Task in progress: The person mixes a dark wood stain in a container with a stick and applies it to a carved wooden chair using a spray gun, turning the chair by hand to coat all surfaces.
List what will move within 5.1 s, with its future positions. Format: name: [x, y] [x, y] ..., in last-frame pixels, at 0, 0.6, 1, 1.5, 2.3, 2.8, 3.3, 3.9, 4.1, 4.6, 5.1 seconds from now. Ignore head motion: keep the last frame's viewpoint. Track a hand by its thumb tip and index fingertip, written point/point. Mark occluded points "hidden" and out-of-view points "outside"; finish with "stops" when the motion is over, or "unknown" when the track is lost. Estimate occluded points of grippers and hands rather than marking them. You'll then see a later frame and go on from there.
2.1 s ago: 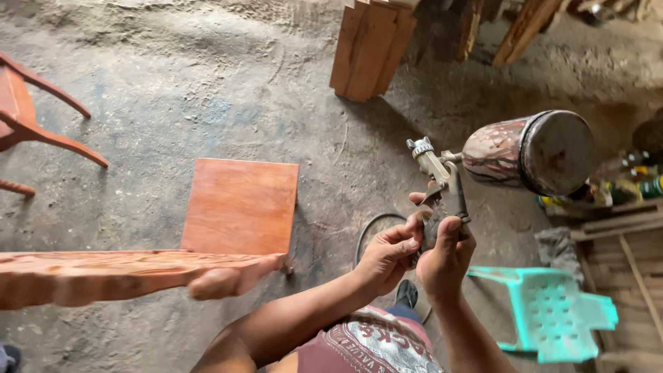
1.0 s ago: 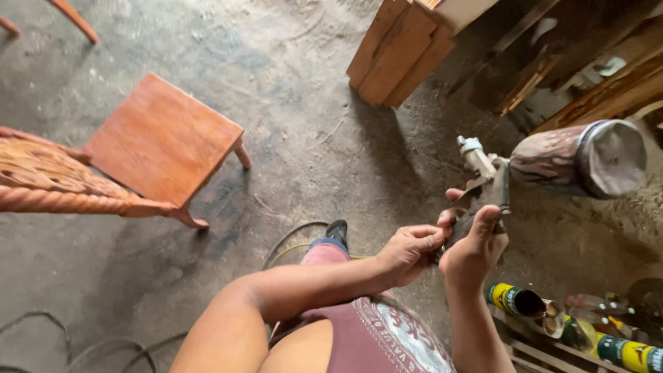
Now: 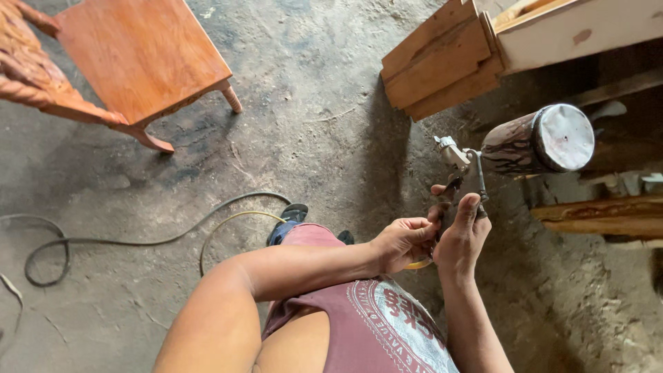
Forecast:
metal spray gun with paint cup: [495, 157] [499, 131] [440, 101] [325, 47] outside outside outside outside outside outside outside
carved wooden chair: [109, 73] [109, 73] [109, 73] [109, 73] [109, 73] [109, 73] outside outside outside outside outside
left hand: [431, 224]/[436, 230] [444, 195]/[451, 195] [445, 159]/[447, 138] [359, 99]/[363, 85] outside outside outside outside outside outside outside
right hand: [478, 197]/[448, 191] [484, 169]/[466, 178] [433, 159]/[431, 156] [352, 108]/[343, 98] outside outside outside outside outside outside/[44, 15] outside/[27, 7]

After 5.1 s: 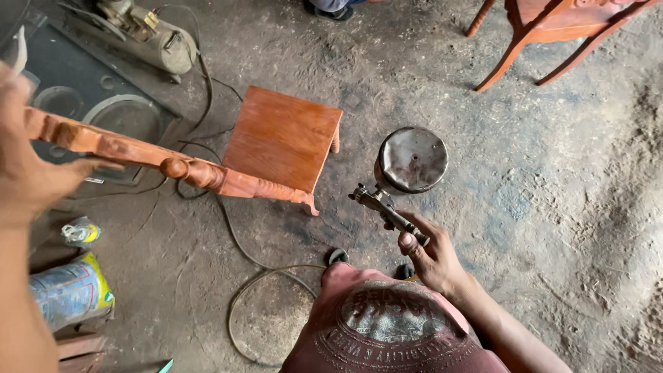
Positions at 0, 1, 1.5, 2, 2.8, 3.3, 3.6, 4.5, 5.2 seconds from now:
metal spray gun with paint cup: [396, 181] [449, 185] [433, 188] [422, 225] [409, 227] [428, 205] [418, 218] [407, 255] [448, 230]
carved wooden chair: [243, 161] [273, 133] [294, 135] [316, 137] [312, 143] stops
yellow air hose: [298, 266] [298, 266] [298, 266] [298, 266] [298, 266] [298, 266] [418, 298] [373, 331] [401, 334]
left hand: [112, 158]/[54, 104] [244, 6]/outside unknown
right hand: [403, 239]/[390, 215] [441, 232]/[427, 214] [431, 239]/[416, 219] [431, 278]/[415, 259] [431, 271]/[422, 260] [470, 277]/[418, 243] [467, 290]/[421, 260] [444, 309]/[422, 259] [469, 267]/[454, 232]

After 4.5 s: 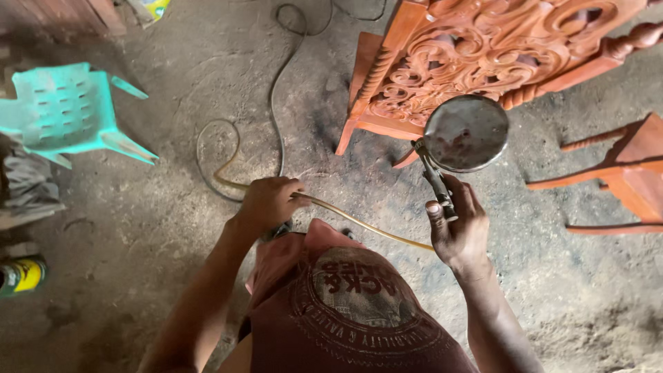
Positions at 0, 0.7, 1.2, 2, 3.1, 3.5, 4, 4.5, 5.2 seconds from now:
metal spray gun with paint cup: [451, 153] [472, 190] [410, 165] [533, 174] [495, 122] [584, 145] [485, 113] [629, 143] [648, 105]
yellow air hose: [331, 208] [347, 229] [357, 224] [353, 210] [314, 178] [320, 170] [321, 169] [333, 161] [336, 163]
left hand: [308, 203]/[297, 195] [325, 222]/[315, 217] [336, 214]/[334, 215] [323, 206]/[317, 196] [292, 160]/[293, 148] [297, 158]/[295, 146] [301, 153]/[301, 139] [309, 151]/[308, 141] [312, 151]/[314, 141]
right hand: [432, 204]/[446, 177] [454, 225]/[470, 200] [406, 194]/[417, 177] [486, 223]/[479, 177] [452, 171]/[442, 160] [526, 176]/[512, 167] [436, 170]/[435, 156] [556, 182]/[542, 165] [571, 159]/[542, 149]

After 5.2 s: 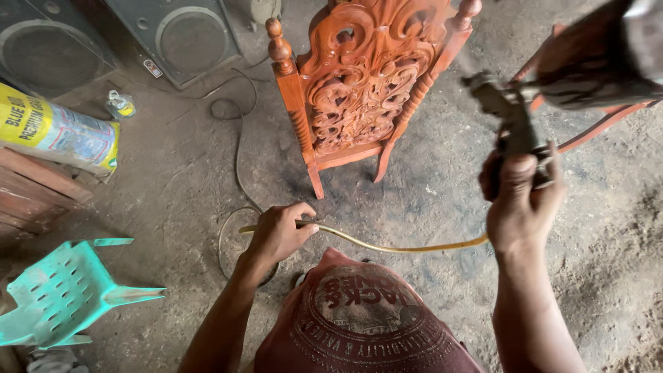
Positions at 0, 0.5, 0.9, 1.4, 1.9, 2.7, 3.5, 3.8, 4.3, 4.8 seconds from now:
metal spray gun with paint cup: [554, 88] [603, 44] outside outside outside [554, 14] outside outside outside outside
yellow air hose: [342, 235] [363, 232] [445, 197] [475, 179] [477, 171] [469, 192] [466, 181] [452, 189] [450, 196] [443, 202]
left hand: [314, 228]/[310, 218] [340, 230]/[334, 221] [420, 204]/[408, 199] [453, 189]/[443, 185] [455, 180]/[447, 177] [446, 194]/[428, 186] [448, 186]/[435, 177] [429, 196]/[416, 191] [425, 207]/[411, 199] [417, 209]/[405, 205]
right hand: [526, 161]/[499, 148] [621, 121]/[564, 83] outside outside outside [581, 55]/[556, 77] [619, 1]/[560, 15] outside/[551, 4] outside outside/[526, 23]

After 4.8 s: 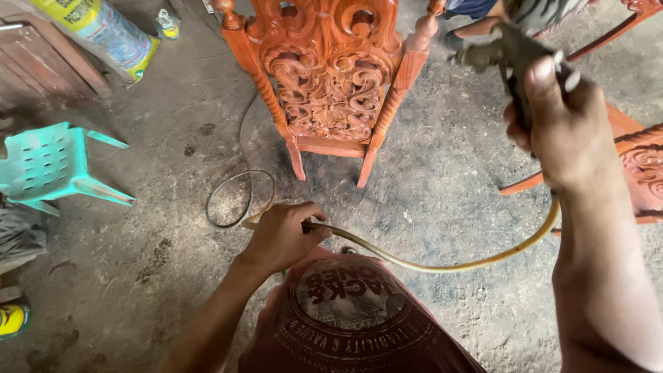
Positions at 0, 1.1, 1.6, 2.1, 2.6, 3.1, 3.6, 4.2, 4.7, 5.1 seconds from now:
metal spray gun with paint cup: [523, 47] [537, 95] [572, 59] [280, 12] [143, 33] [207, 58] [90, 8] outside [178, 123] [304, 193]
yellow air hose: [357, 240] [338, 246] [330, 247] [246, 222] [156, 191] [149, 182] [129, 162] [113, 162] [140, 144] [156, 159]
left hand: [328, 232]/[321, 223] [311, 231]/[308, 221] [303, 235]/[300, 221] [222, 216]/[225, 201] [139, 173]/[147, 163] [140, 165]/[149, 159] [131, 137]/[140, 133] [123, 136]/[133, 137] [142, 122]/[149, 119] [151, 135]/[158, 130]
right hand: [535, 66]/[513, 98] [505, 165]/[498, 166] [577, 89]/[543, 95] [271, 72]/[309, 47] [100, 104]/[161, 101] [154, 121]/[203, 134] [11, 59]/[103, 97] [48, 8]/[101, 76] [126, 130]/[202, 142] [265, 198]/[279, 198]

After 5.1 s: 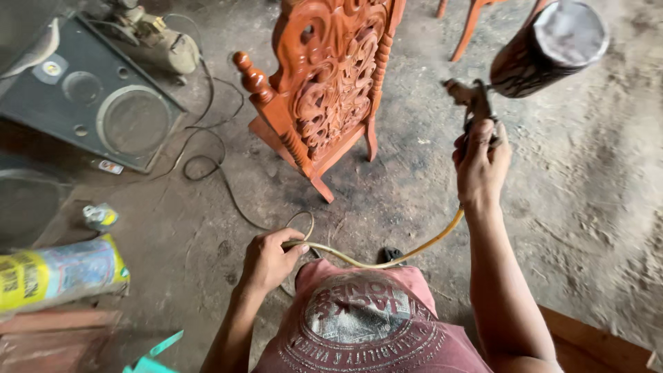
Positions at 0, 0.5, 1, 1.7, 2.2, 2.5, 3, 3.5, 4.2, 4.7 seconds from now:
metal spray gun with paint cup: [508, 78] [388, 109] [443, 55] [418, 99] [411, 151] [449, 135] [468, 65] [375, 133] [391, 102] [390, 104]
yellow air hose: [331, 252] [366, 230] [374, 226] [380, 235] [379, 242] [378, 234] [375, 250] [394, 233] [403, 230] [407, 230]
left hand: [304, 244]/[300, 236] [350, 229]/[342, 221] [353, 227]/[346, 225] [359, 237]/[351, 233] [356, 245]/[349, 236] [357, 238]/[349, 236] [351, 265]/[344, 265] [378, 242]/[368, 243] [389, 240]/[384, 243] [391, 241]/[386, 243]
right hand: [490, 118]/[467, 127] [407, 164]/[396, 151] [437, 98]/[433, 107] [419, 140]/[420, 136] [430, 190]/[418, 171] [445, 178]/[438, 160] [458, 97]/[446, 106] [397, 164]/[389, 150] [404, 136]/[398, 137] [400, 136]/[399, 136]

